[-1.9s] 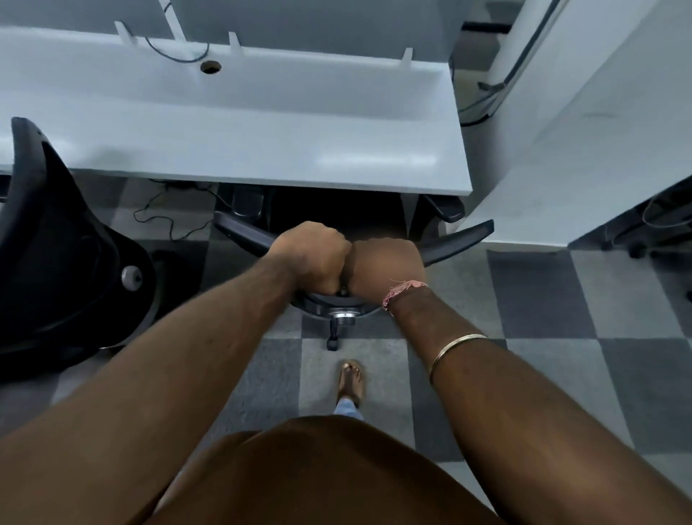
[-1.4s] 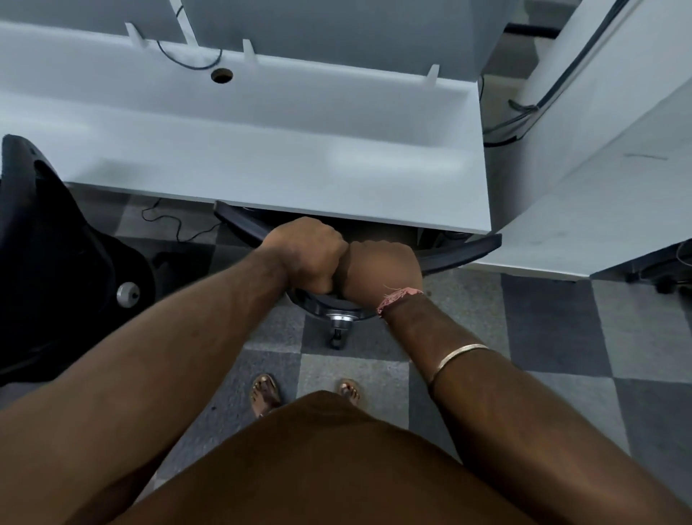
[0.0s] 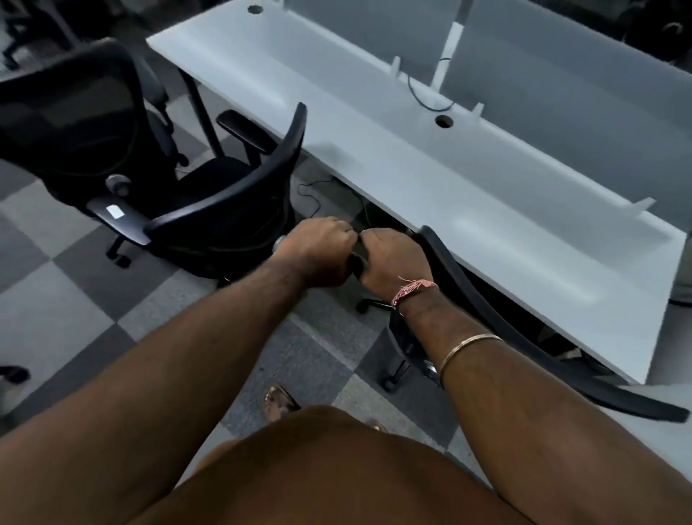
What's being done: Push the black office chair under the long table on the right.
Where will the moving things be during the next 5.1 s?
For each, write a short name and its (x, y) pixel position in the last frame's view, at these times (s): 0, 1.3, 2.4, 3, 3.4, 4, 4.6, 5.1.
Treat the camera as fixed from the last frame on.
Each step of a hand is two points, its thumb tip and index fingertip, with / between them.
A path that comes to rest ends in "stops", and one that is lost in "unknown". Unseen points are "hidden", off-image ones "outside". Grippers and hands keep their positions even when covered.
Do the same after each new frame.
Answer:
black office chair with white sticker: (222, 206) (228, 212) (169, 331) (102, 498) outside outside outside outside
left hand: (359, 255)/(352, 246) (258, 182)/(252, 185) (165, 399)/(154, 405) outside outside outside outside outside
right hand: (359, 259)/(366, 251) (263, 181)/(264, 178) (167, 404)/(175, 380) outside outside outside outside outside

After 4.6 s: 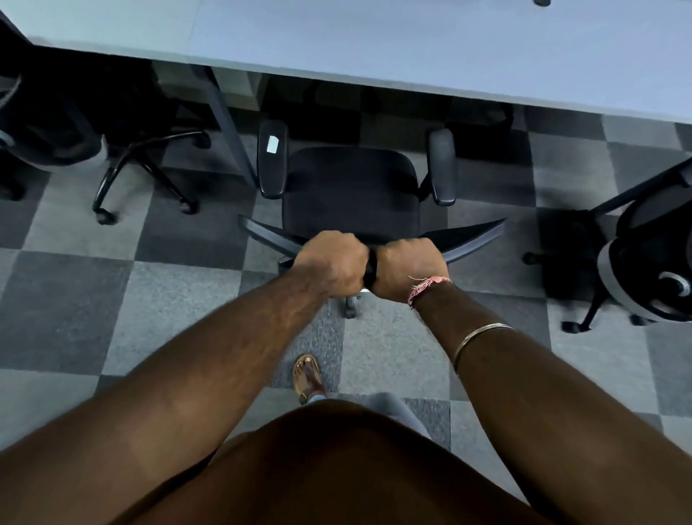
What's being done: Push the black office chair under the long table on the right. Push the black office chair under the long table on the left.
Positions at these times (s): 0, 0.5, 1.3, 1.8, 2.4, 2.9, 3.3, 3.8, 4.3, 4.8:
black office chair with white sticker: (355, 217) (347, 117) (329, 56) (323, 52) (300, 139) stops
black office chair: (649, 254) (649, 254) (649, 254) (649, 254) (649, 254) (649, 254) (649, 254) (649, 254) outside outside
left hand: (359, 270)/(350, 270) (340, 160)/(329, 160) (320, 72)/(313, 73) (320, 65)/(317, 65) (414, 74)/(413, 66) (571, 175)/(564, 166) (682, 225)/(674, 220) outside outside outside
right hand: (369, 270)/(384, 269) (347, 151)/(359, 154) (326, 64)/(333, 68) (330, 68)/(340, 66) (413, 81)/(429, 77) (569, 172)/(577, 178) (678, 230)/(683, 241) outside outside outside

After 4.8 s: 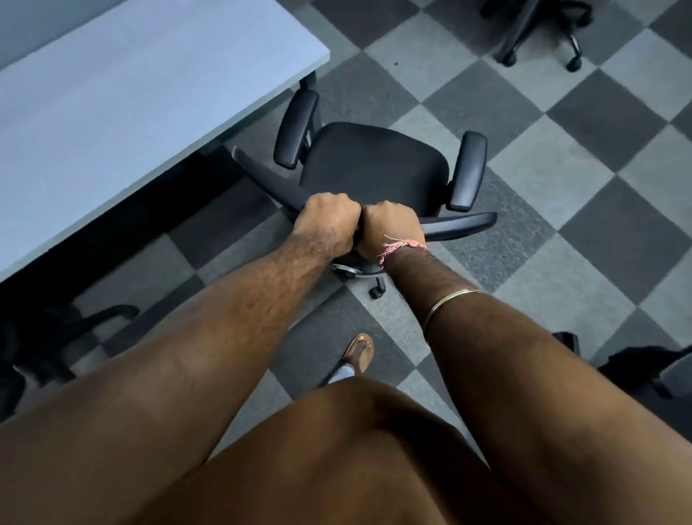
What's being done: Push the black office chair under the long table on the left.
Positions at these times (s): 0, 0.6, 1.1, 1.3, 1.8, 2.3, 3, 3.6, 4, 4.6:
black office chair: (368, 195) (350, 261) (345, 290) (349, 288) (331, 272) (276, 231) (253, 187) (259, 167) (256, 165) (267, 181)
left hand: (344, 227)/(344, 222) (349, 373)/(342, 368) (402, 419)/(387, 412) (436, 409)/(416, 396) (412, 364)/(383, 355) (309, 287)/(286, 286) (248, 165)/(230, 170) (236, 118)/(220, 121) (235, 120)/(218, 116) (271, 120)/(259, 112)
right hand: (361, 231)/(367, 231) (364, 376)/(376, 373) (408, 429)/(422, 406) (443, 410)/(446, 380) (421, 366)/(430, 343) (314, 284)/(316, 264) (250, 163)/(258, 145) (240, 119)/(243, 102) (239, 119)/(241, 107) (278, 123)/(284, 115)

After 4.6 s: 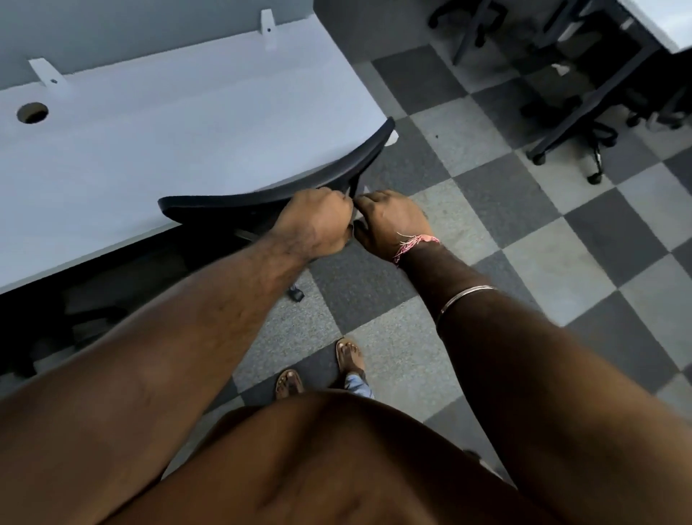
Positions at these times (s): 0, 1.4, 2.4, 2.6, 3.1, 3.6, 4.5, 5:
left hand: (353, 220)/(342, 207) outside outside outside outside outside outside outside
right hand: (359, 224)/(363, 213) outside outside outside outside outside outside outside

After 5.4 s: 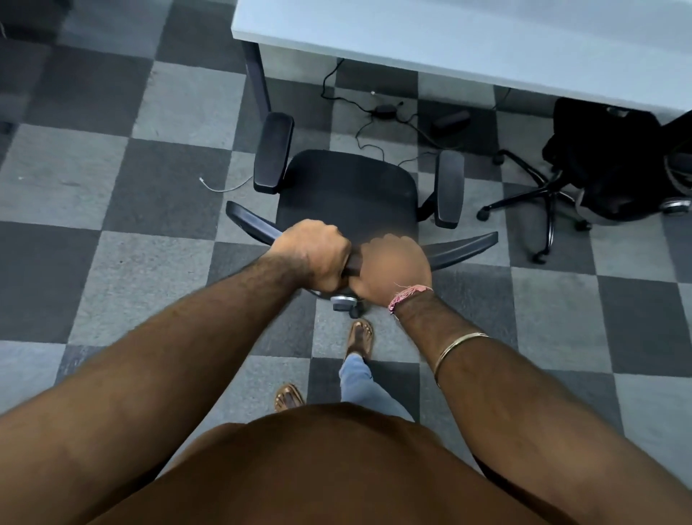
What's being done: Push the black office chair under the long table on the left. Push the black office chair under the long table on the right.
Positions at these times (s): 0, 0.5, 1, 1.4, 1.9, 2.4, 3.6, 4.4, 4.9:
black office chair: (348, 222) (387, 117) (382, 47) (375, 24) (377, 24) (372, 32) hidden hidden hidden
left hand: (350, 273)/(332, 263) (385, 167)/(366, 157) (385, 78)/(365, 72) (374, 42)/(363, 37) (372, 32)/(368, 26) outside outside outside outside
right hand: (355, 276)/(373, 266) (390, 172)/(404, 165) (384, 89)/(400, 82) (377, 50)/(390, 41) (376, 45)/(386, 32) (332, 13)/(334, 3) outside outside outside

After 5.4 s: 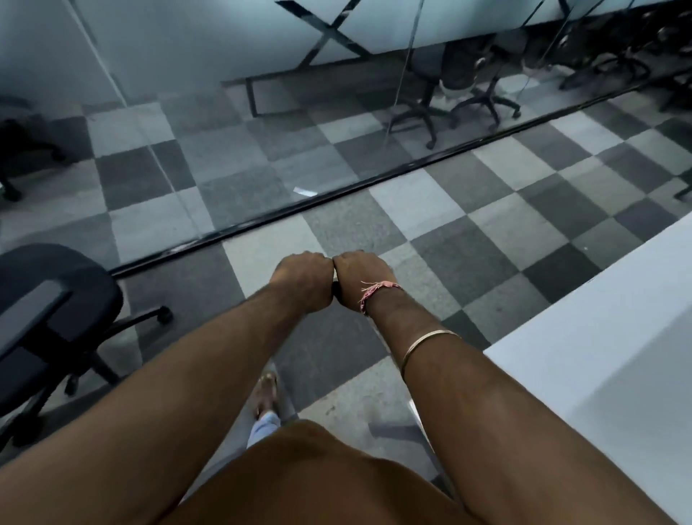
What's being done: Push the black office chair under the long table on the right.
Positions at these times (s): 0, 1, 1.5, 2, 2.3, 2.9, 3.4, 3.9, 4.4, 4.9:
left hand: (326, 281)/(326, 271) (476, 118)/(478, 118) (550, 94)/(553, 95) (600, 57)/(601, 60) (626, 55)/(628, 56) (682, 39)/(683, 39) outside outside outside outside
right hand: (333, 281)/(339, 267) (482, 116)/(486, 117) (556, 96)/(558, 95) (608, 59)/(607, 62) (632, 57)/(631, 59) (690, 38)/(688, 40) outside outside outside outside

